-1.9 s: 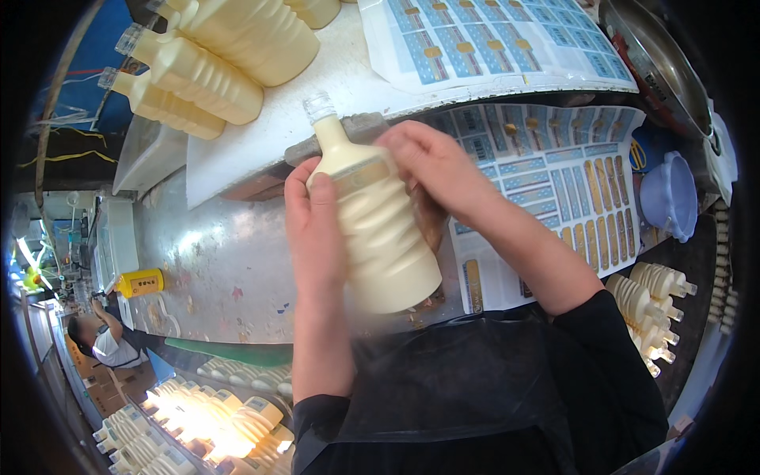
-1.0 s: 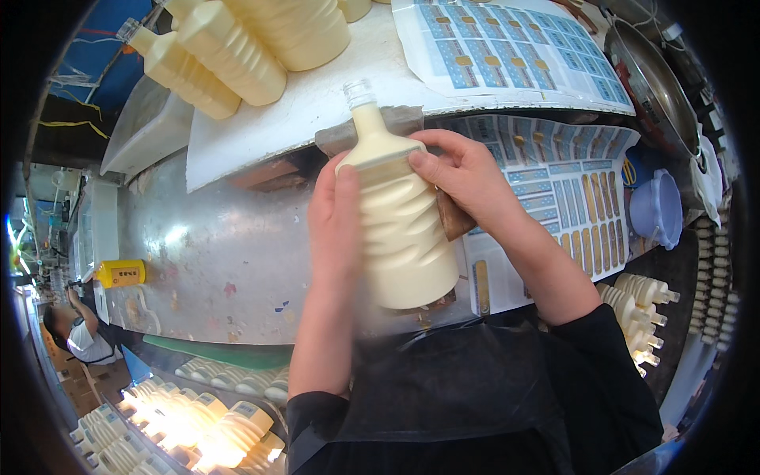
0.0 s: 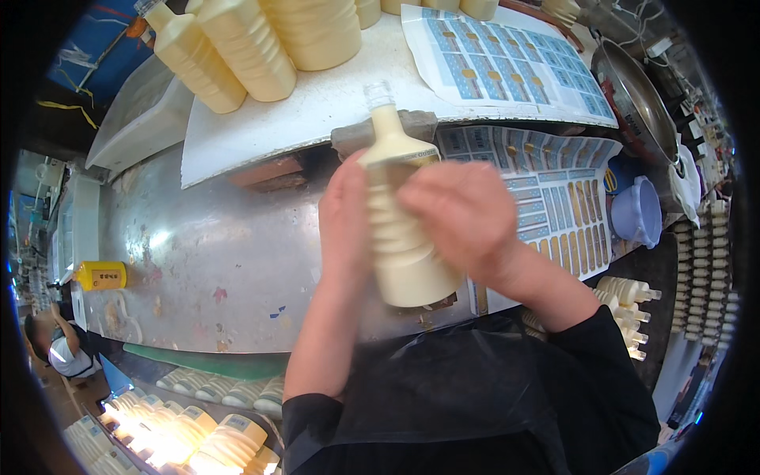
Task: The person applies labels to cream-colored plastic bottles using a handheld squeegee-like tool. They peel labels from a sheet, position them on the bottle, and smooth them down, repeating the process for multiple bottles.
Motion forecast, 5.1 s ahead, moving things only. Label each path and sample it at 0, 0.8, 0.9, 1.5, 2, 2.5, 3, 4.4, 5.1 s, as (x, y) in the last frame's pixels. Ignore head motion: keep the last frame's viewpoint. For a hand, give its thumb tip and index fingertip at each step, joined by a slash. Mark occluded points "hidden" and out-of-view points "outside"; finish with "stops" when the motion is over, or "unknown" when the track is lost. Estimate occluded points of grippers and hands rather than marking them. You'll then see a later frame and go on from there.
brown flat squeegee: (401, 180) (428, 133) (443, 131) (393, 120) (438, 122) (443, 121) hidden (534, 163) hidden
wide blue label with gold emblem: (537, 85) (537, 85) (537, 85) (537, 85) (537, 85) (537, 85) (537, 85) (545, 88) (462, 253)
left hand: (351, 164)/(372, 151) (365, 170)/(361, 160) (356, 171)/(356, 160) (336, 169)/(369, 155) (358, 169)/(364, 164) (339, 176)/(363, 166) (340, 173)/(372, 157) (395, 244)/(352, 208) (420, 293)/(355, 241)
right hand: (428, 210)/(417, 191) (436, 134)/(434, 100) (454, 130)/(453, 97) (407, 124)/(405, 85) (449, 127)/(446, 95) (453, 126)/(451, 94) (358, 138)/(353, 120) (536, 116)/(531, 94) (489, 257)/(470, 256)

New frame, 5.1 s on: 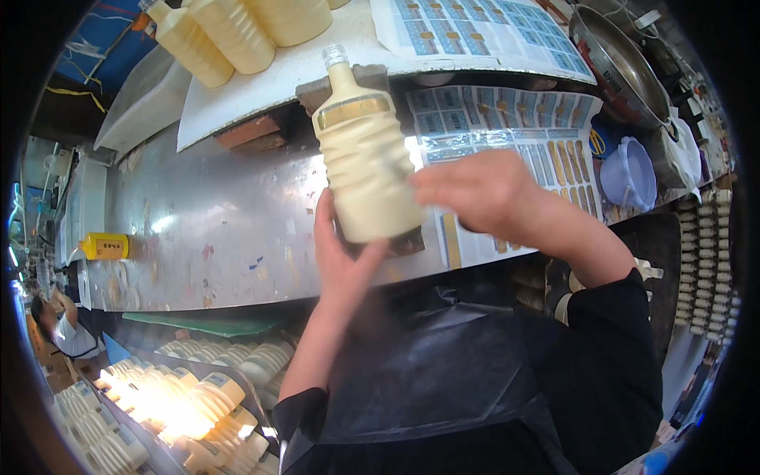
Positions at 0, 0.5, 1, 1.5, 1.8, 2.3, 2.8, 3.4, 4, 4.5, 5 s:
brown flat squeegee: hidden hidden (451, 255) (450, 257) (456, 254) (448, 253) (425, 197) (440, 203) (401, 222) (463, 219) (433, 263)
wide blue label with gold emblem: (401, 176) (384, 212) (382, 212) (382, 212) (382, 210) (382, 209) (381, 210) (384, 208) (405, 202) (393, 206) (372, 212)
left hand: (384, 239)/(324, 191) (355, 208)/(332, 184) (358, 208)/(328, 185) (352, 209)/(330, 186) (340, 214)/(327, 184) (352, 216)/(329, 183) (359, 214)/(327, 183) (352, 216)/(331, 185) (386, 227)/(348, 186) (376, 229)/(337, 192) (345, 211)/(322, 187)
right hand: (443, 193)/(421, 189) (439, 212)/(416, 211) (403, 204)/(404, 182) (404, 203)/(402, 183) (413, 198)/(403, 178) (409, 201)/(403, 180) (432, 186)/(423, 171) (447, 193)/(449, 174) (425, 255)/(404, 246) (466, 194)/(450, 179) (402, 208)/(391, 187)

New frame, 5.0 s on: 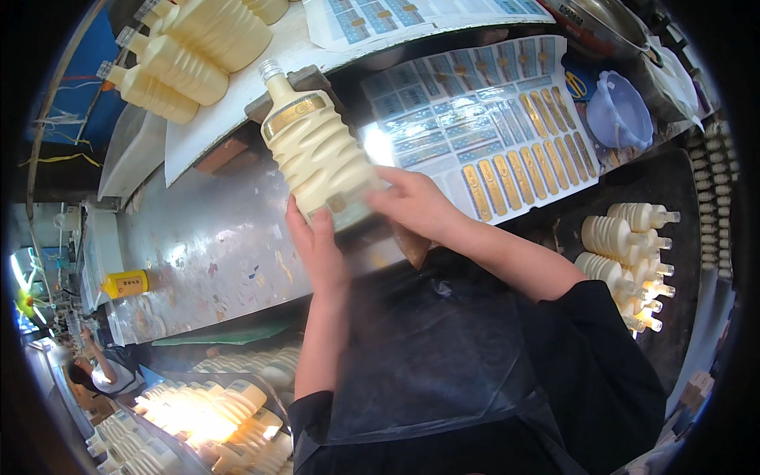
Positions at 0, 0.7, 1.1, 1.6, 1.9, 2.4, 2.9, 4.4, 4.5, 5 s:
cream ribbed bottle: (318, 151) (320, 152) (321, 148) (323, 148) (324, 148) (322, 147) (322, 147) (308, 152) (300, 153) (319, 149)
brown flat squeegee: (412, 243) (412, 213) (365, 202) (389, 184) (375, 191) (348, 207) (381, 210) (415, 171) (434, 163) (477, 247)
gold strip label: (296, 114) (298, 111) (301, 108) (302, 106) (298, 104) (297, 104) (298, 104) (295, 105) (301, 99) hidden
wide blue label with gold emblem: (340, 204) (341, 199) (343, 202) (352, 193) (367, 182) (371, 176) (360, 192) (342, 197) hidden hidden
left hand: (317, 208)/(297, 190) (300, 209)/(296, 187) (313, 203)/(297, 188) (355, 219)/(305, 189) (358, 209)/(308, 188) (355, 203)/(316, 181) (367, 216)/(308, 186) (332, 217)/(291, 192) (330, 219)/(291, 190) (346, 218)/(329, 181)
right hand: (368, 194)/(358, 176) (385, 160)/(375, 173) (372, 199)/(373, 175) (396, 190)/(385, 171) (378, 231)/(353, 225) (361, 246)/(348, 235) (380, 196)/(385, 174) (416, 155)/(408, 145) (431, 140)/(421, 131) (457, 210)/(455, 202)

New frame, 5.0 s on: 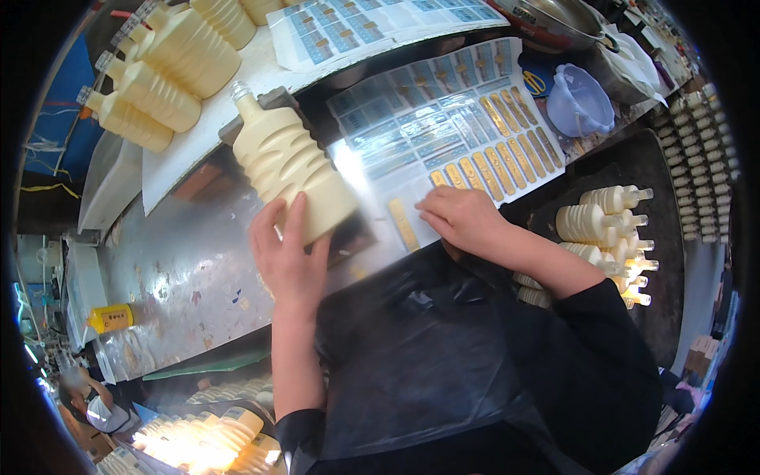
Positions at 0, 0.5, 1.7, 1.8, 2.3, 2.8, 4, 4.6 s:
brown flat squeegee: (452, 248) hidden (470, 259) (458, 260) (332, 138) (345, 139) (349, 156) (365, 145)
narrow blue strip label: hidden hidden (404, 220) (379, 207) (263, 134) (278, 139) (282, 141) (288, 136)
left hand: (321, 233)/(303, 197) (406, 255)/(415, 243) (388, 208)/(412, 217) (354, 195)/(372, 198) (241, 150)/(242, 153) (247, 156)/(243, 155) (255, 156)/(254, 146) (272, 166)/(259, 155)
right hand: (429, 215)/(426, 208) (410, 186)/(398, 176) (431, 228)/(423, 221) (420, 230)/(413, 226) (297, 116)/(294, 116) (323, 117)/(305, 117) (296, 118)/(302, 116) (318, 106)/(315, 113)

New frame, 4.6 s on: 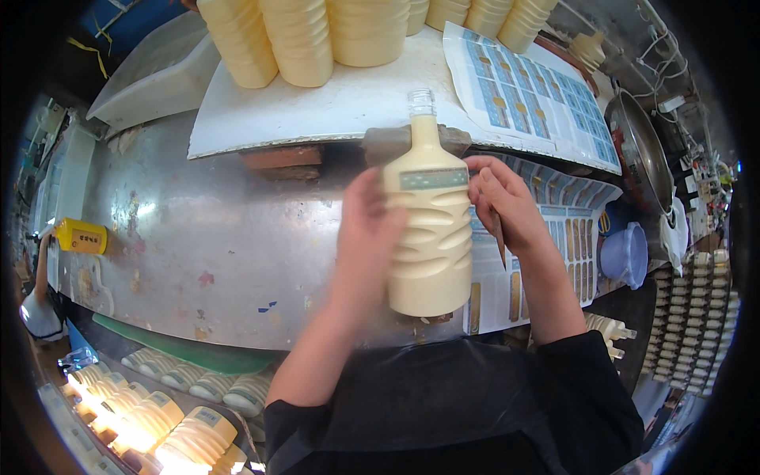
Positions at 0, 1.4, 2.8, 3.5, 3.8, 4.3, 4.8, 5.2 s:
brown flat squeegee: (498, 234) (470, 247) (478, 280) (487, 254) (488, 253) (474, 244) (488, 184) (417, 127)
narrow blue strip label: (432, 179) (410, 181) (406, 181) (427, 177) (424, 180) (418, 183) (420, 179) (400, 181)
left hand: (403, 204)/(378, 172) (368, 180)/(368, 164) (428, 243)/(367, 181) (446, 246)/(379, 192) (424, 232)/(370, 187) (376, 177)/(376, 168) (377, 172)/(380, 163) (381, 174)/(380, 163)
right hand: (478, 170)/(459, 167) (444, 177)/(448, 167) (472, 209)/(458, 186) (471, 197)/(451, 180) (478, 186)/(460, 175) (451, 174)/(443, 171) (492, 152)/(476, 145) (438, 128)/(443, 96)

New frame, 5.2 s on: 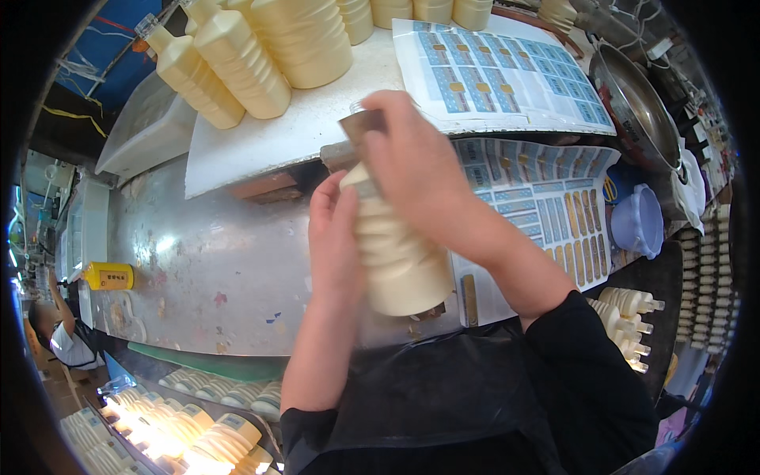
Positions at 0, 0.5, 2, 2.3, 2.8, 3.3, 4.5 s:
brown flat squeegee: (362, 137) (420, 134) (420, 139) (367, 131) (405, 138) (410, 135) (365, 141)
narrow blue strip label: (367, 188) (384, 184) (382, 184) (372, 187) (391, 182) (375, 190) (371, 184)
left hand: (345, 185)/(347, 174) (324, 188)/(352, 174) (388, 225)/(347, 174) (410, 218)/(346, 176) (381, 193)/(352, 175) (337, 187)/(350, 174) (343, 183)/(357, 176)
right hand: (382, 132)/(381, 100) (427, 125)/(429, 93) (430, 130)/(424, 105) (377, 140)/(376, 106) (417, 132)/(410, 102) (422, 133)/(418, 103) (385, 143)/(383, 117)

